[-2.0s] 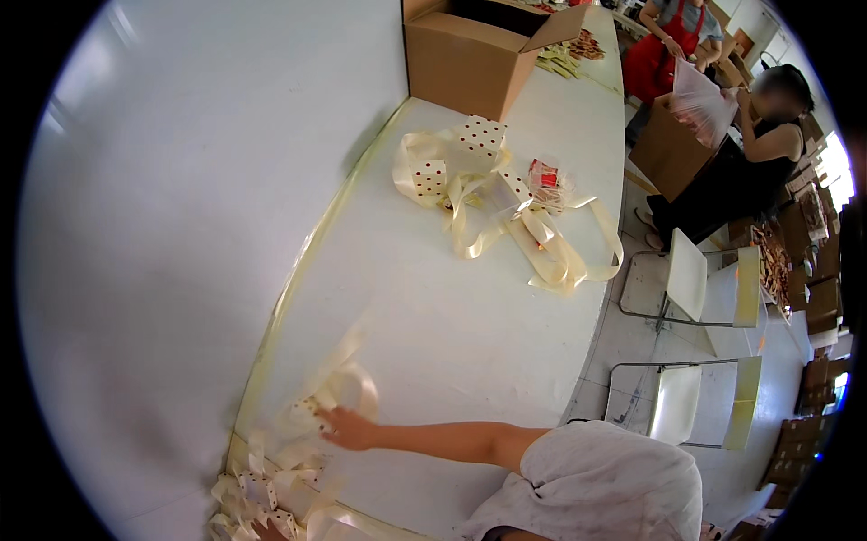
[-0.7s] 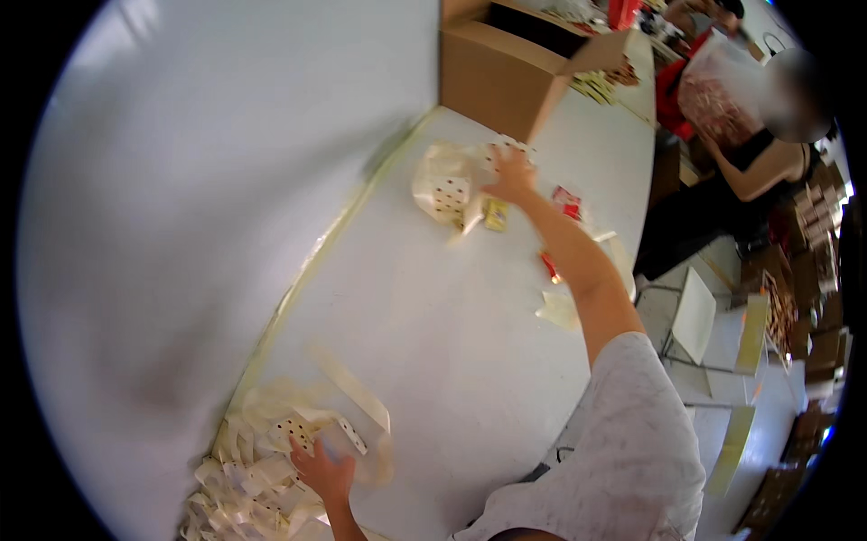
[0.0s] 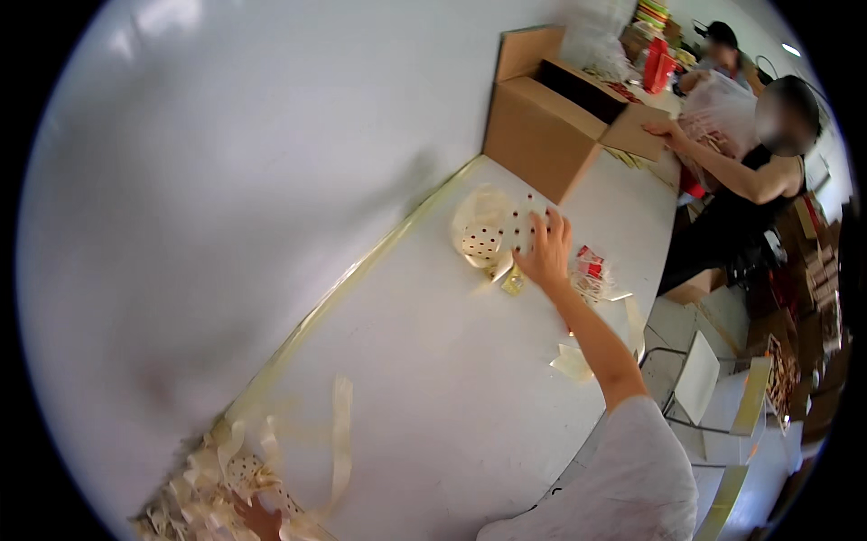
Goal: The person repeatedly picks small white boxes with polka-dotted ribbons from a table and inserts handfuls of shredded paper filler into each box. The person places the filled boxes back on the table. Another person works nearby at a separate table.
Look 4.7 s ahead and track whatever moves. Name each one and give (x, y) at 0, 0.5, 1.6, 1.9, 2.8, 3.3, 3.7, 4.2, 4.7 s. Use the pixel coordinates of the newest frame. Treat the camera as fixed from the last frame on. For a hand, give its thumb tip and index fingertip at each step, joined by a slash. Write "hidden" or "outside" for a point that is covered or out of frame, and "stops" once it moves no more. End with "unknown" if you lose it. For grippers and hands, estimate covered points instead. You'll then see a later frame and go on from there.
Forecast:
white polka-dot box with cream ribbon: (481, 242) (481, 242) (339, 398) (300, 449) outside outside hidden hidden hidden
white polka-dot box with cream ribbon: (528, 223) (327, 494) (263, 504) (255, 529) outside outside hidden hidden hidden
left hand: (278, 513)/(253, 494) outside (308, 474)/(293, 461) (300, 513)/(284, 505) outside outside outside unknown
right hand: (520, 250)/(534, 216) (415, 369)/(408, 332) (364, 399)/(336, 387) (339, 453)/(310, 432) outside outside unknown

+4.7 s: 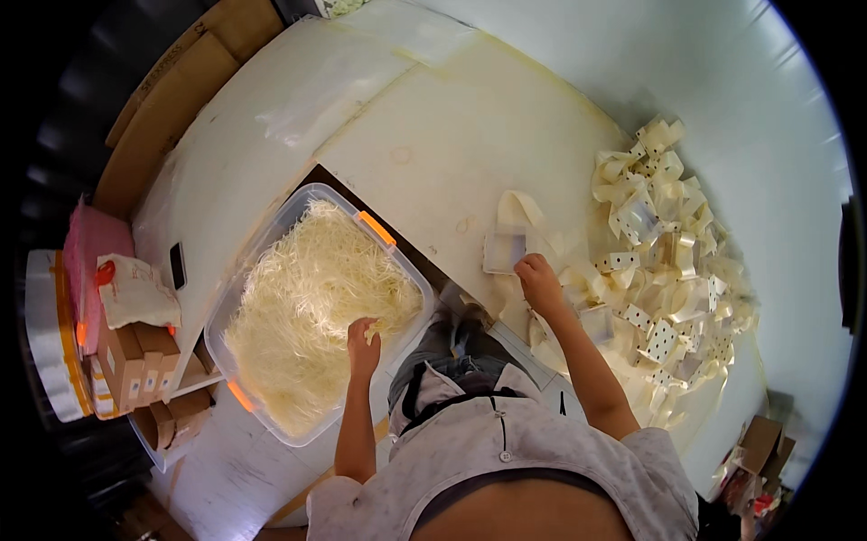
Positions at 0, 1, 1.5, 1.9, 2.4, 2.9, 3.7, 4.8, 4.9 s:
handful of cream shredded paper: hidden hidden (322, 334) (327, 314) (345, 298) (334, 273) (367, 288) (505, 254) (505, 255)
left hand: (377, 336)/(374, 322) (387, 349)/(373, 337) (327, 351)/(307, 320) (330, 345)/(319, 328) (334, 363)/(328, 341) (398, 350)/(388, 322) (373, 314)/(374, 293) (481, 278)/(491, 265) (485, 278)/(497, 265)
right hand: (522, 277)/(519, 273) (543, 324)/(538, 317) (333, 333)/(317, 309) (333, 300)/(330, 295) (347, 270)/(341, 266) (350, 254)/(339, 249) (336, 335)/(324, 309) (525, 272)/(518, 261) (518, 276)/(512, 268)

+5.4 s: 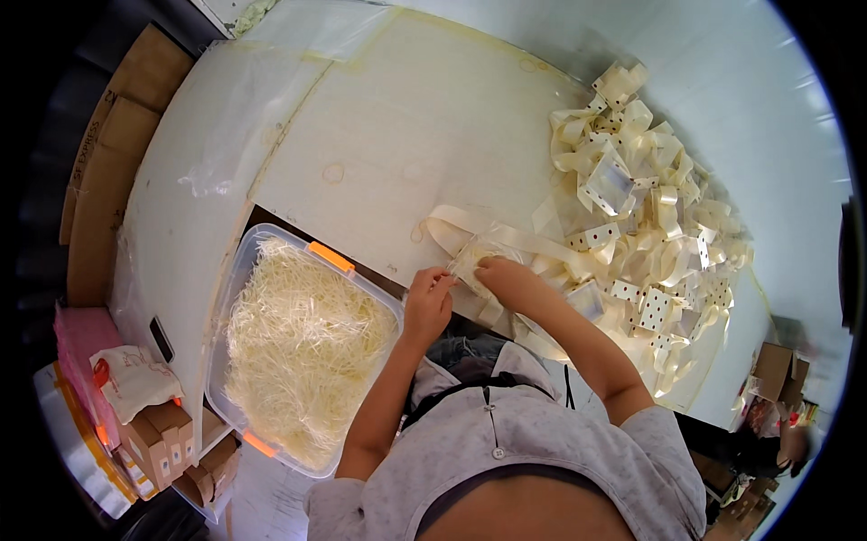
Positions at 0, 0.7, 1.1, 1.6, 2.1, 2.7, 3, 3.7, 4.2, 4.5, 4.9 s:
white polka-dot box with cream ribbon: (477, 265) (482, 274) (479, 268) (475, 271) (476, 268) (470, 263) (476, 266) (643, 335) (715, 367) (710, 387) (717, 371)
handful of cream shredded paper: (474, 261) (483, 270) (479, 262) (474, 266) (476, 265) (475, 263) (480, 266) (645, 334) (716, 366) (711, 386) (718, 371)
left hand: (445, 290)/(455, 281) (469, 292)/(480, 285) (472, 289)/(473, 280) (472, 309)/(479, 298) (460, 297)/(470, 291) (466, 267)/(471, 263) (444, 242)/(442, 212) (482, 220)/(465, 212) (707, 360)/(702, 347) (707, 378)/(704, 368) (716, 371)/(712, 355)
right hand: (491, 284)/(484, 282) (505, 237)/(501, 218) (494, 255)/(486, 242) (479, 282)/(476, 268) (483, 288)/(476, 278) (536, 371)/(535, 364) (548, 388)/(547, 379) (629, 409)/(627, 404) (709, 406)/(714, 402) (742, 399)/(750, 397) (739, 394)/(741, 394)

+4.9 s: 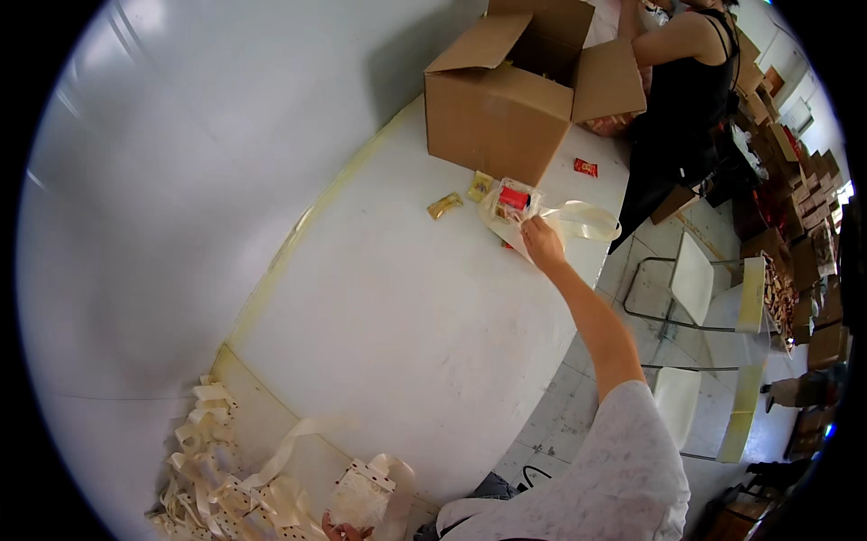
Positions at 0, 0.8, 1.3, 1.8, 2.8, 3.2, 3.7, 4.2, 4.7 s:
white polka-dot box with cream ribbon: (360, 496) (373, 480) (387, 517) (399, 501) (385, 526) (391, 516) (397, 493) (384, 518) (396, 503)
polka-dot box with filler and red candy: (511, 206) (513, 226) (492, 298) (492, 298) (492, 298) hidden hidden hidden hidden
handful of cream shredded paper: (359, 498) (372, 478) (387, 517) (398, 500) (385, 525) (395, 511) (402, 483) (395, 501) (407, 482)
left hand: (345, 525)/(328, 513) (370, 510)/(345, 497) (399, 525)/(369, 510) outside/(387, 540) outside stops
right hand: (525, 234)/(526, 229) (531, 244)/(525, 222) (415, 526)/(397, 525) (411, 496)/(396, 493) (415, 523)/(403, 525) (408, 507)/(391, 509) (404, 486)/(406, 484) (411, 498)/(394, 490) (414, 480)/(404, 469)

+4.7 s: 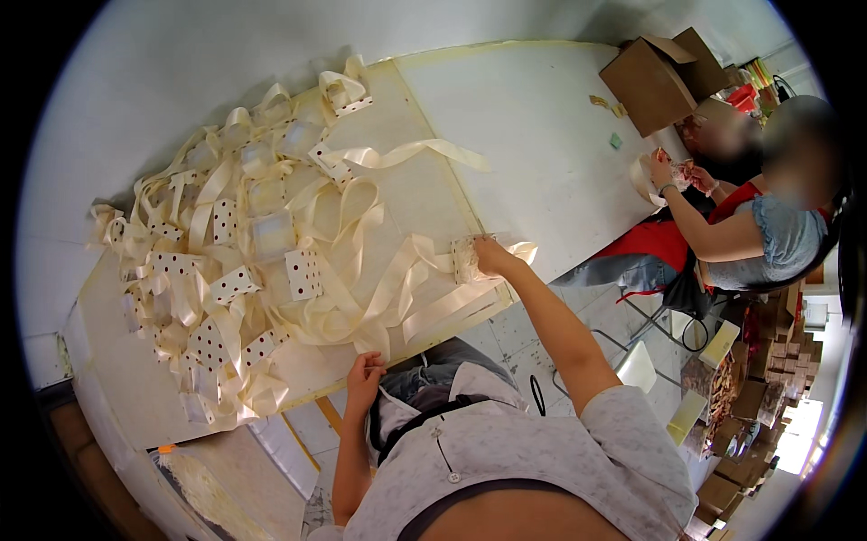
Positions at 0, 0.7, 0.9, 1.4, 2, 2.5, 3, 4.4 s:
white polka-dot box with cream ribbon: (474, 260) (483, 260) (500, 248) (593, 186) (586, 195) hidden hidden hidden
white polka-dot box with cream ribbon: hidden hidden hidden hidden hidden (190, 416) (188, 414) (162, 424)
white polka-dot box with cream ribbon: hidden hidden hidden hidden hidden (203, 388) (200, 388) (171, 419)
handful of cream shredded paper: (474, 258) (480, 256) (497, 246) (589, 186) hidden hidden hidden hidden
left hand: (377, 369)/(378, 355) (373, 365)/(374, 350) (371, 368)/(370, 354) (366, 392)/(363, 378) (349, 405)/(337, 395) (243, 445)/(231, 439) (203, 432)/(200, 429) (211, 481)/(196, 480)
right hand: (483, 258)/(477, 246) (478, 291)/(481, 285) (511, 273)/(510, 270) (605, 200)/(602, 191) (454, 299)/(442, 286) (295, 377)/(278, 377) (230, 398)/(215, 394) (210, 457)/(204, 456)

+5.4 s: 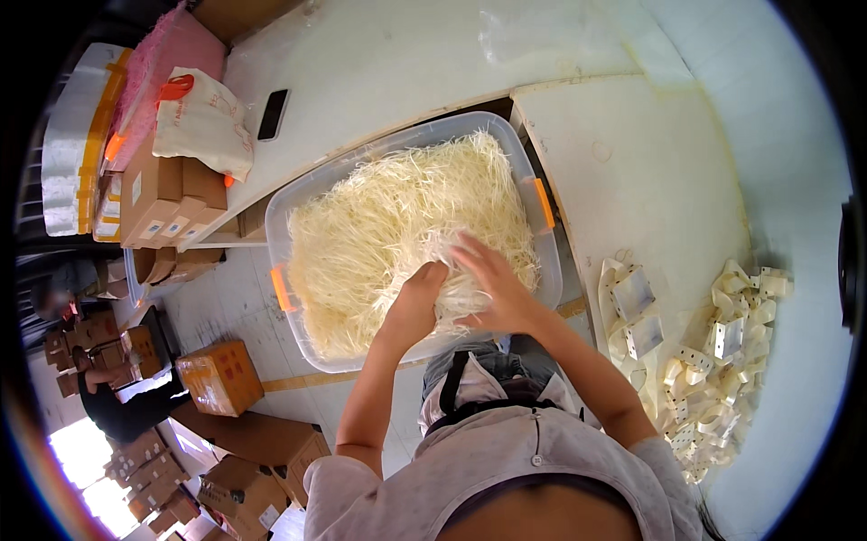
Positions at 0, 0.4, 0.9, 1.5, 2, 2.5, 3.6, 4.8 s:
handful of cream shredded paper: (450, 277) (458, 256) (491, 236) (537, 228) (532, 233) (533, 236) (457, 272) (559, 259)
left hand: (434, 297)/(445, 268) (465, 306)/(446, 267) (457, 310)/(443, 302) (439, 324)/(433, 314) (459, 308)/(431, 263) (458, 307)/(462, 284) (463, 266)/(457, 252) (508, 291)/(515, 267)
right hand: (463, 313)/(467, 251) (472, 256)/(467, 244) (518, 228)/(499, 218) (585, 205)/(556, 196) (577, 215)/(545, 205) (580, 205)/(551, 194) (462, 298)/(464, 279) (587, 230)/(567, 223)

